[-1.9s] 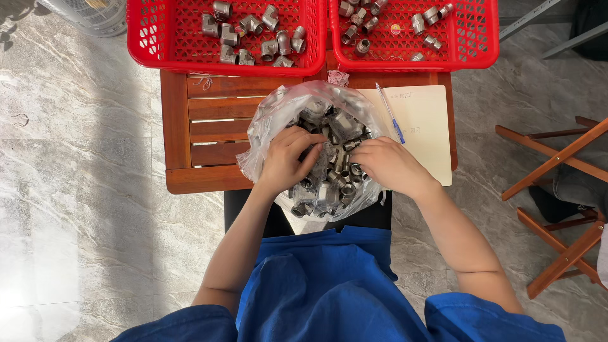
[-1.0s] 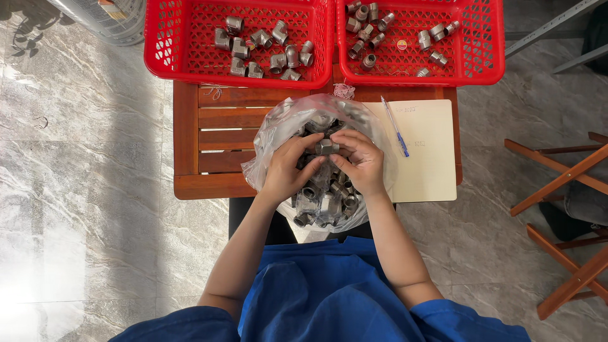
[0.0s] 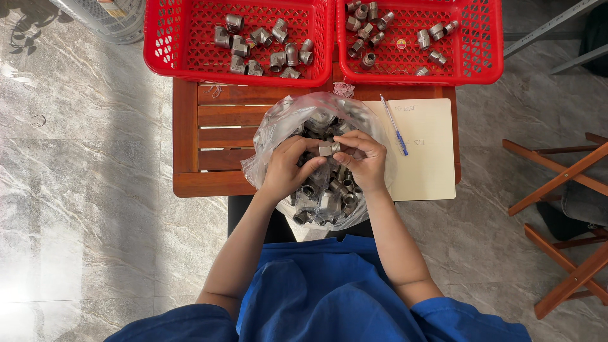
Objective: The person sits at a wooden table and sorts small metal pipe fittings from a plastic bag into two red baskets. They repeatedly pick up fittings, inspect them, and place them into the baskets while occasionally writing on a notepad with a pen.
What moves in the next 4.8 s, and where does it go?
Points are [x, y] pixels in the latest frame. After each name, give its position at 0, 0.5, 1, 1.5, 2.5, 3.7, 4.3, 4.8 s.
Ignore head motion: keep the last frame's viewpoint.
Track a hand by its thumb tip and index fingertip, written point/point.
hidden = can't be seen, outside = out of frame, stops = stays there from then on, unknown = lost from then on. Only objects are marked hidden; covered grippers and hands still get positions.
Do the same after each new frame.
stubby steel hex fitting: [329, 148] [326, 144] [322, 152] [317, 153] [326, 151] [357, 125] [407, 28] [439, 11]
left hand: [325, 160]/[318, 153] [321, 156]/[317, 138] [326, 159]/[322, 141] [320, 156]/[322, 143] [327, 161]/[319, 142] [321, 156]/[323, 142] [319, 156]/[325, 152] [320, 156]/[325, 152]
right hand: [334, 155]/[339, 138] [330, 149]/[333, 133] [327, 152]/[322, 135] [319, 161]/[322, 145] [335, 148]/[329, 139] [365, 132]/[368, 124] [457, 72]/[443, 59] [385, 123]/[392, 123]

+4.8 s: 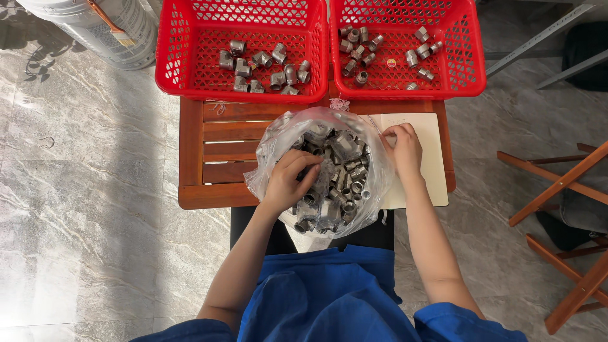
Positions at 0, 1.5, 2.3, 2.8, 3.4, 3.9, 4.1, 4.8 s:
blue ballpoint pen: [385, 142] [444, 171] [454, 134] [440, 134] [437, 135] [437, 139] [437, 139] [394, 136]
right hand: [379, 136]/[385, 136] [418, 152]/[426, 158] [428, 118]/[434, 127] [420, 118]/[422, 128] [418, 118]/[420, 127] [419, 124]/[421, 130] [419, 125]/[421, 130] [406, 123]/[403, 116]

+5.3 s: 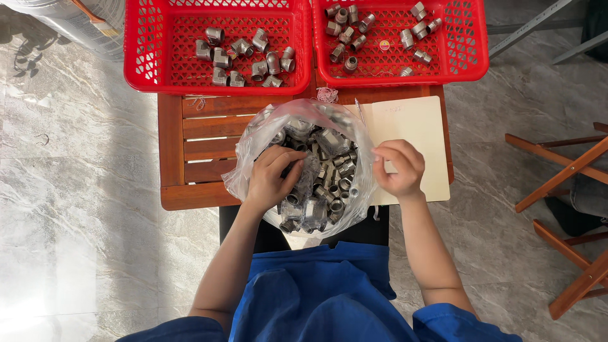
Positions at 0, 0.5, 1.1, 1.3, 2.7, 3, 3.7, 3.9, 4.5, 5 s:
straight steel threaded nipple: hidden hidden hidden [338, 171] [313, 159] [316, 159] [315, 160] [315, 161] [314, 155] [311, 156]
right hand: [378, 152]/[372, 151] [336, 177]/[335, 171] [333, 179]/[334, 170] [332, 178]/[330, 159] [320, 167]/[323, 152] [323, 165]/[327, 151] [323, 159]/[325, 163] [322, 159]/[325, 166] [321, 161]/[322, 145] [317, 165]/[319, 147]

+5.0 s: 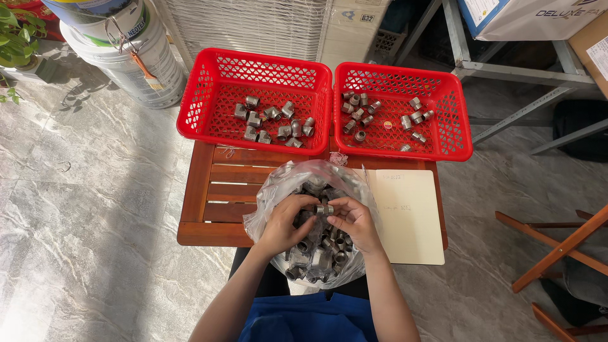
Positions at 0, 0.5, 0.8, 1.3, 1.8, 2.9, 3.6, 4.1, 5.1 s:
straight steel threaded nipple: [324, 209] [321, 213] [322, 213] [325, 215] [322, 217] [323, 211] [326, 212] [370, 197] [388, 124]
left hand: [317, 215]/[319, 200] [318, 218]/[321, 204] [319, 217]/[322, 208] [320, 218]/[324, 209] [322, 223]/[321, 210] [319, 218]/[321, 204] [321, 219]/[322, 205] [318, 215]/[320, 210] [319, 216]/[321, 215]
right hand: [328, 219]/[330, 203] [324, 218]/[322, 204] [325, 219]/[322, 202] [329, 220]/[325, 199] [334, 219]/[325, 210] [329, 215]/[326, 205] [331, 218]/[330, 206] [380, 197]/[373, 190] [323, 212]/[317, 206]

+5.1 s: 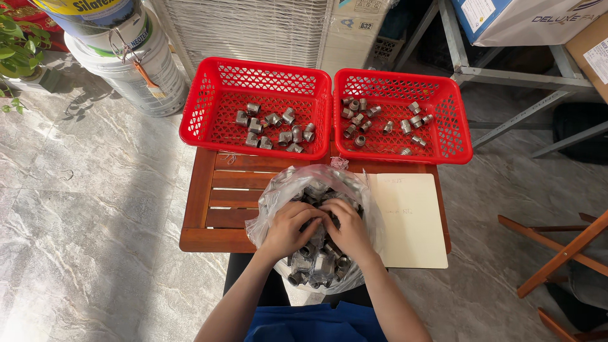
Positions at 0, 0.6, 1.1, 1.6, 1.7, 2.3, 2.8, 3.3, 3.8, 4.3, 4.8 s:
straight steel hex connector: hidden hidden hidden [341, 236] [341, 236] [326, 221] stops
left hand: [321, 218]/[322, 217] [320, 219]/[322, 213] [319, 220]/[322, 214] [319, 219]/[321, 214] [319, 219]/[321, 214] [318, 219]/[321, 214] [323, 226]/[323, 210] [321, 228]/[321, 215] [321, 228]/[319, 216] [322, 234]/[320, 222] [322, 232]/[320, 221]
right hand: [324, 215]/[319, 209] [333, 252]/[333, 225] [328, 252]/[329, 222] [333, 245]/[338, 217] [337, 239]/[341, 217] [333, 217]/[331, 212] [334, 223]/[337, 224] [332, 228]/[336, 213] [335, 225]/[335, 219] [337, 224]/[334, 230] [336, 222]/[335, 226]

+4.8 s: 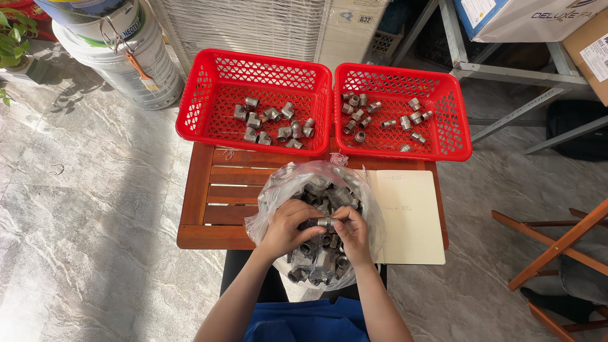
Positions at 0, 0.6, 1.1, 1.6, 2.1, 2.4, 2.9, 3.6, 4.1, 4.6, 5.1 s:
left hand: [325, 230]/[322, 218] [325, 227]/[323, 214] [325, 227]/[324, 214] [322, 222]/[323, 209] stops
right hand: [338, 219]/[336, 223] [336, 219]/[334, 215] [337, 218]/[330, 211] [335, 217]/[330, 205] [328, 219]/[328, 212] [328, 220]/[331, 209] [337, 219]/[336, 210] [333, 219]/[331, 208] [333, 221]/[334, 210] stops

